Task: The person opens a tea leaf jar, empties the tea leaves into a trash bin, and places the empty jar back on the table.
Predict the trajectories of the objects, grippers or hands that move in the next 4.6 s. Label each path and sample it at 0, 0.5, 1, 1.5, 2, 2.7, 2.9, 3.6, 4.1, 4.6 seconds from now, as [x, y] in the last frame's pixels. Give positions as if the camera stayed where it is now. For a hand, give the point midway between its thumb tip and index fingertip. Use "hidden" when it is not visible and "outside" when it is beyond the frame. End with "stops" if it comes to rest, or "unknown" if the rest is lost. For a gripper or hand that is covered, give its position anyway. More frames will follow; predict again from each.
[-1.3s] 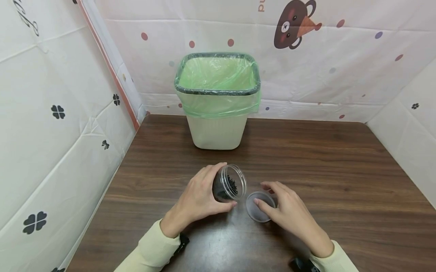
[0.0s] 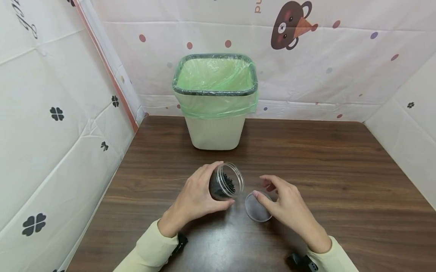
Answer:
clear plastic tea jar: [226, 182] [225, 181] [224, 180] [224, 179] [222, 178] [221, 176] [221, 176] [220, 174] stops
left hand: [229, 184] [228, 182] [227, 182] [227, 181] [226, 180] [225, 177] [225, 177] [224, 175] stops
right hand: [260, 188] [259, 186] [258, 184] [257, 181] [255, 179] [253, 177] [253, 176] [252, 175] [252, 173] [251, 171]

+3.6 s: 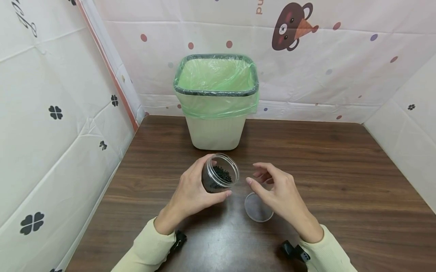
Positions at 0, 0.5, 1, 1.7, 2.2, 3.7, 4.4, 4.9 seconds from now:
clear plastic tea jar: [220, 174] [219, 173] [219, 172] [217, 169] [216, 168] [212, 163] [210, 159] [208, 158]
left hand: [225, 176] [224, 175] [223, 173] [221, 170] [222, 169] [217, 163] [216, 160] [213, 159]
right hand: [252, 175] [253, 173] [252, 171] [253, 168] [252, 166] [252, 156] [252, 152] [254, 149]

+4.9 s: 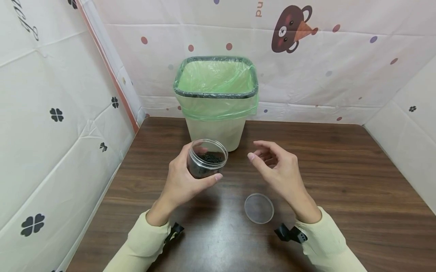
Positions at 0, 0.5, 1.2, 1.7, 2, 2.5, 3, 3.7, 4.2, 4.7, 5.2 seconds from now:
clear plastic tea jar: [207, 159] [204, 158] [202, 154] [200, 152] [199, 151] [199, 150] [197, 148] [197, 147] [196, 145] [195, 143] [195, 141]
left hand: [213, 160] [211, 158] [208, 154] [206, 152] [206, 151] [205, 150] [204, 148] [204, 147] [202, 146] [201, 143] [201, 142]
right hand: [253, 151] [253, 147] [253, 142] [252, 141] [252, 140] [250, 136] [250, 132] [251, 128] [250, 124] [249, 122] [250, 119]

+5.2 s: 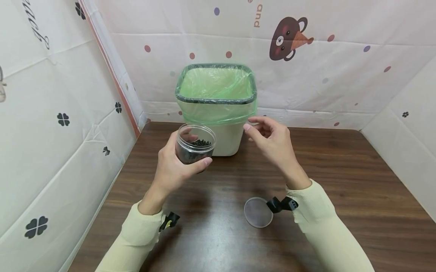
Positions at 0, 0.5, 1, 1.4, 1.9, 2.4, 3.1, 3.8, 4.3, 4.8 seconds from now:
clear plastic tea jar: [196, 144] [194, 144] [193, 143] [192, 143] [194, 141] [192, 141] [188, 140] [188, 141] [189, 138] [186, 135]
left hand: [201, 145] [200, 144] [199, 143] [199, 143] [200, 141] [198, 140] [195, 140] [194, 140] [196, 137] [192, 133]
right hand: [249, 124] [249, 119] [247, 116] [248, 113] [249, 110] [250, 108] [248, 104] stops

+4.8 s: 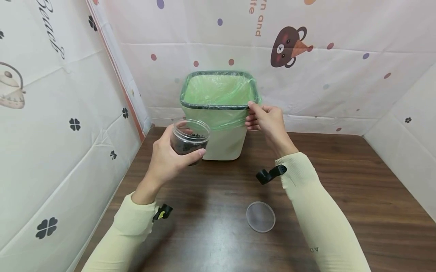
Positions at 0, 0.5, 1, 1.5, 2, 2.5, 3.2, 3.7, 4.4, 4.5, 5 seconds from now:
clear plastic tea jar: [190, 138] [190, 136] [190, 134] [190, 132] [190, 130] [189, 127] [187, 124] [187, 121] [184, 115] stops
left hand: [195, 137] [195, 135] [196, 133] [195, 131] [195, 129] [194, 126] [192, 122] [190, 120] [185, 114] [185, 113] [186, 110]

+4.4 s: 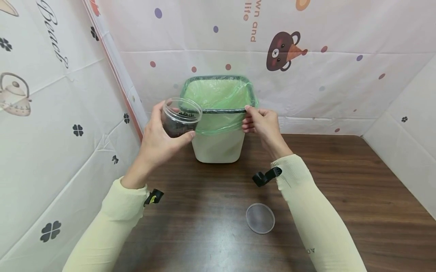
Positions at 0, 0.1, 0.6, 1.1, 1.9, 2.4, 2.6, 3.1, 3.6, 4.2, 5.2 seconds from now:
clear plastic tea jar: [181, 119] [181, 119] [181, 117] [179, 112] [178, 107] [178, 106] [179, 105] [178, 104] [179, 103] [180, 103] [183, 99]
left hand: [183, 117] [182, 117] [183, 114] [181, 107] [178, 101] [176, 100] [178, 99] [178, 96] [180, 96] [179, 99] [183, 96]

